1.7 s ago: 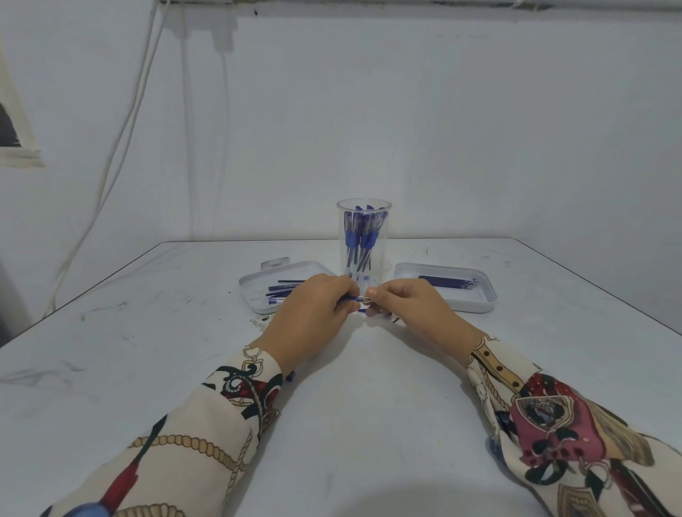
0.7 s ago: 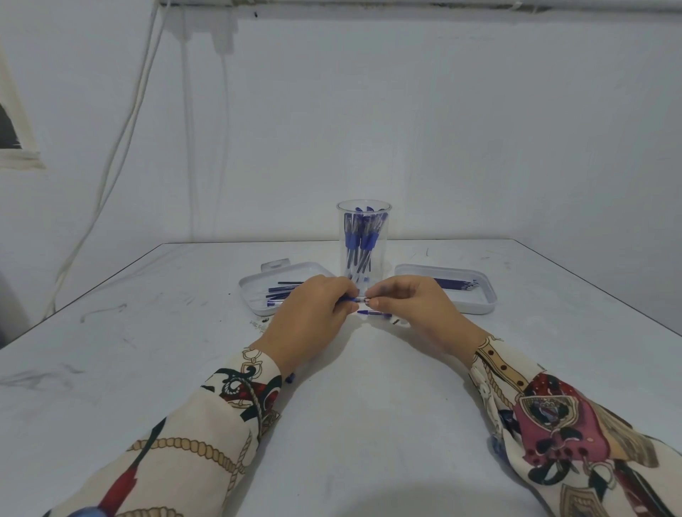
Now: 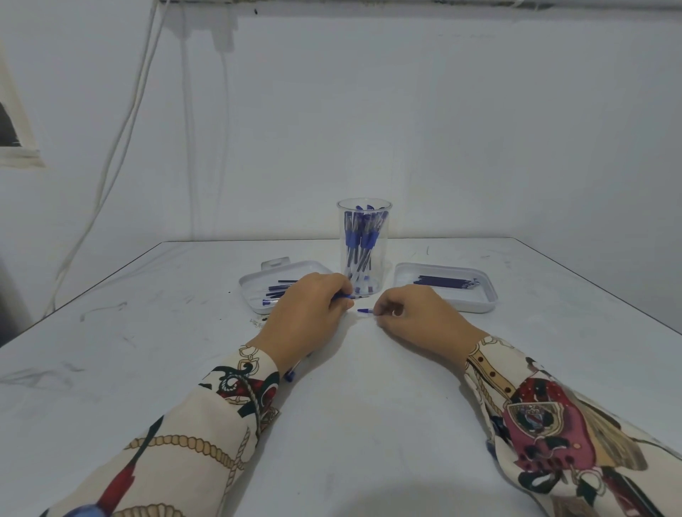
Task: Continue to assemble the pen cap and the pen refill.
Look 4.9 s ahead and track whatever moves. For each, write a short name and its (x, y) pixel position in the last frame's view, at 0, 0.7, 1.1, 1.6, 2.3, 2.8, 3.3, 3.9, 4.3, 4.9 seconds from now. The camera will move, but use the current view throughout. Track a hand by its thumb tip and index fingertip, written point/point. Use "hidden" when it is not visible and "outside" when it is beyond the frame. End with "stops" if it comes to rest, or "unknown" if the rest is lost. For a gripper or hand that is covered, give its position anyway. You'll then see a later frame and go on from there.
clear pen barrel with blue grip: (343, 296) (345, 300) (346, 298) (332, 290) (309, 271) (297, 264) (300, 266) (334, 282) (341, 288) (341, 288)
thin blue ink refill: hidden (366, 301) (369, 298) (382, 287) (345, 278) (309, 278) hidden hidden hidden hidden
left hand: (350, 293)/(350, 290) (344, 298)/(357, 291) (345, 293)/(352, 286) (326, 283)/(334, 280) (301, 266)/(311, 263) (287, 261)/(297, 255) (289, 263)/(299, 256) (326, 279)/(335, 275) (333, 285)/(343, 281) (332, 283)/(341, 278)
right hand: (382, 315)/(373, 315) (365, 305)/(363, 286) (373, 299)/(369, 295) (412, 283)/(403, 286) (377, 269)/(371, 272) (337, 267)/(325, 269) (334, 271)/(322, 263) (402, 262)/(391, 264) (455, 285)/(444, 285) (450, 283)/(442, 286)

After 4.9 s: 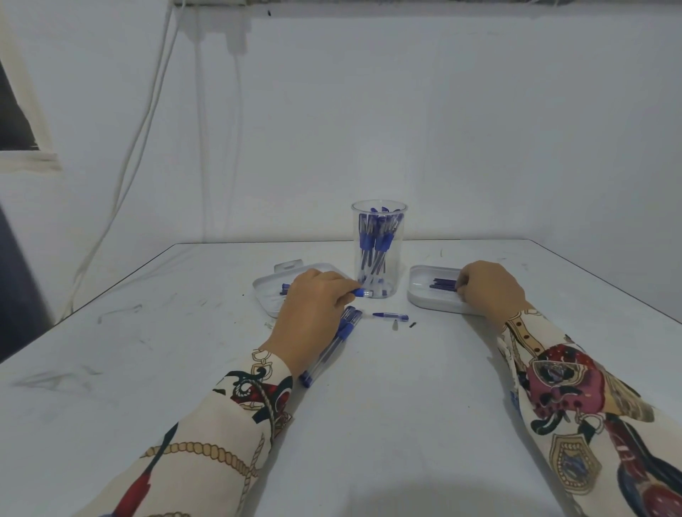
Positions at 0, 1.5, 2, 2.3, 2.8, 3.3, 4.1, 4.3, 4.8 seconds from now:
small silver pen tip cone: (395, 325) (395, 325) (395, 325) (395, 325) (395, 325) (394, 324) (381, 296) stops
thin blue ink refill: (449, 282) (397, 286) (378, 294) (380, 292) (380, 296) (373, 296) hidden hidden hidden
left hand: (348, 287)/(357, 282) (342, 285)/(350, 281) (356, 293)/(368, 286) (348, 287)/(357, 281) (356, 292)/(365, 284) (349, 290)/(360, 284) (356, 290)/(366, 282) (356, 289)/(364, 279) (360, 295)/(369, 285)
right hand: (467, 286)/(458, 289) (415, 281)/(408, 286) (376, 295)/(370, 287) (401, 297)/(398, 287) (388, 288)/(384, 293) (390, 319)/(392, 317) (384, 301)/(386, 295) (383, 301)/(385, 294) (383, 281)/(386, 302)

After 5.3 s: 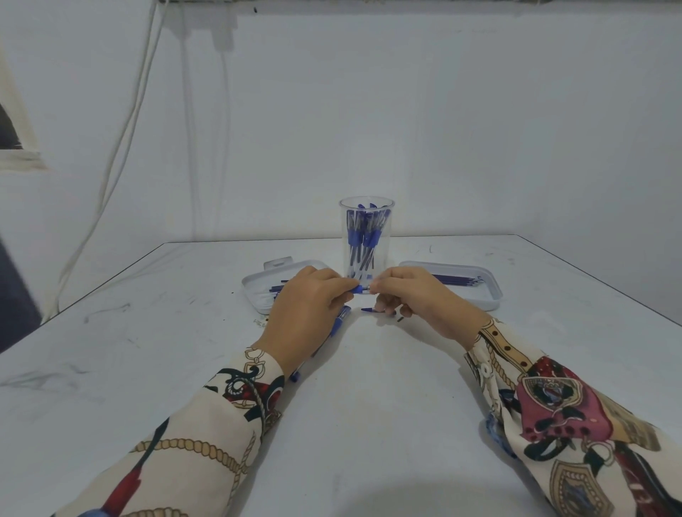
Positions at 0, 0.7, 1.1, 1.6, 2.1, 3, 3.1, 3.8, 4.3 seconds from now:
clear pen barrel with blue grip: (357, 289) (357, 290) (356, 289) (343, 291) (344, 296) (350, 296) (354, 297) (357, 299) (351, 272)
clear pen cap with blue clip: (373, 310) (373, 310) (373, 310) (373, 310) (372, 297) (369, 299) (370, 299) (372, 300) (372, 267)
left hand: (346, 291)/(355, 281) (347, 291)/(356, 282) (346, 292)/(356, 282) (333, 286)/(343, 279) (335, 286)/(347, 282) (365, 298)/(363, 281) (367, 298)/(366, 289) (367, 293)/(359, 298) (355, 278)/(348, 258)
right hand: (369, 286)/(370, 295) (366, 282)/(368, 298) (367, 271)/(363, 299) (379, 290)/(376, 292) (386, 290)/(375, 293) (368, 291)/(367, 295) (369, 292)/(368, 297) (370, 295)/(367, 297) (373, 262)/(373, 259)

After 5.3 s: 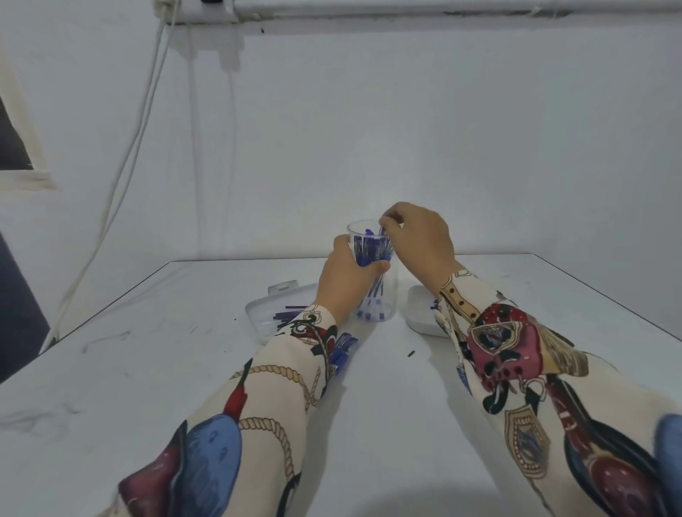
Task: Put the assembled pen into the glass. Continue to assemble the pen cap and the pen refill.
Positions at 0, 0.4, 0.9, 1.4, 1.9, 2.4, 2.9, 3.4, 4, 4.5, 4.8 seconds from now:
clear pen barrel with blue grip: hidden (335, 368) (335, 368) (354, 357) (363, 364) (363, 351) (367, 351) (344, 339) (351, 344) (360, 351) (364, 353)
clear pen cap with blue clip: hidden hidden (348, 344) (364, 346) (379, 351) (381, 335) (382, 338) (388, 335) (388, 354) stops
small silver pen tip cone: hidden hidden hidden hidden hidden hidden hidden (352, 323) (367, 329) (374, 334) (377, 337)
left hand: (388, 258)/(357, 238) (369, 269)/(344, 250) (350, 363)/(327, 353) (353, 345)/(348, 346) (371, 355)/(362, 347) (375, 331)/(367, 329) (375, 332)/(363, 332) (338, 322)/(340, 333) (347, 326)/(360, 315) (355, 333)/(369, 329) (358, 334)/(373, 327)
right hand: (387, 216)/(383, 225) (402, 225)/(398, 237) (391, 313)/(392, 323) (391, 317)/(388, 326) (382, 344)/(373, 337) (387, 326)/(376, 331) (383, 331)/(376, 327) (400, 324)/(394, 325) (383, 328)/(377, 307) (375, 327)/(369, 330) (373, 337)/(370, 330)

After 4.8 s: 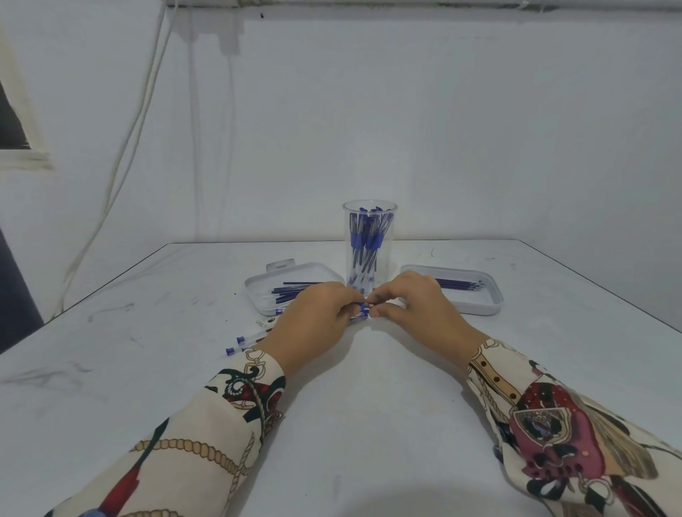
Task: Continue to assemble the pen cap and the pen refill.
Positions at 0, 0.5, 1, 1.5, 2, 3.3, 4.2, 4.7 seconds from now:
clear pen barrel with blue grip: (359, 305) (357, 302) (358, 302) (359, 302) (358, 302) (347, 297) (342, 294) (320, 286)
small silver pen tip cone: (370, 305) (368, 302) (370, 302) (370, 302) (370, 302) (379, 322) stops
thin blue ink refill: hidden hidden hidden hidden hidden (360, 295) (375, 292) (390, 284)
left hand: (353, 300)/(366, 296) (353, 297)/(364, 295) (352, 298)/(364, 294) (351, 299)/(364, 295) (351, 299)/(364, 296) (342, 288)/(352, 281) (339, 287)/(346, 286) (313, 281)/(325, 281)
right hand: (367, 304)/(364, 299) (365, 299)/(365, 299) (374, 291)/(368, 298) (377, 294)/(369, 300) (373, 300)/(370, 296) (374, 317)/(375, 304) (401, 290)/(393, 289) (420, 285)/(412, 283)

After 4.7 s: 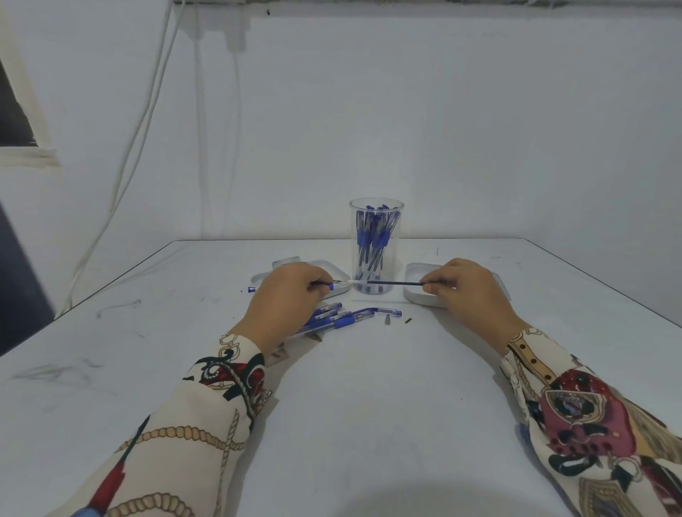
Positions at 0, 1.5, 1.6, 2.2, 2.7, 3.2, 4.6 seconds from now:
clear pen barrel with blue grip: (328, 285) (321, 271) (334, 274) (354, 286) (352, 286) (347, 281) (348, 281)
thin blue ink refill: hidden hidden hidden (438, 280) (439, 280) (392, 277) (388, 278)
left hand: (321, 279)/(333, 280) (315, 267)/(323, 264) (323, 271)/(333, 269) (348, 285)/(355, 280) (346, 282)/(354, 276) (340, 276)/(344, 274) (343, 279)/(347, 275)
right hand: (427, 283)/(420, 282) (368, 257)/(357, 259) (389, 260)/(377, 261) (457, 284)/(440, 281) (451, 278)/(446, 282) (402, 270)/(395, 273) (399, 271)/(392, 272)

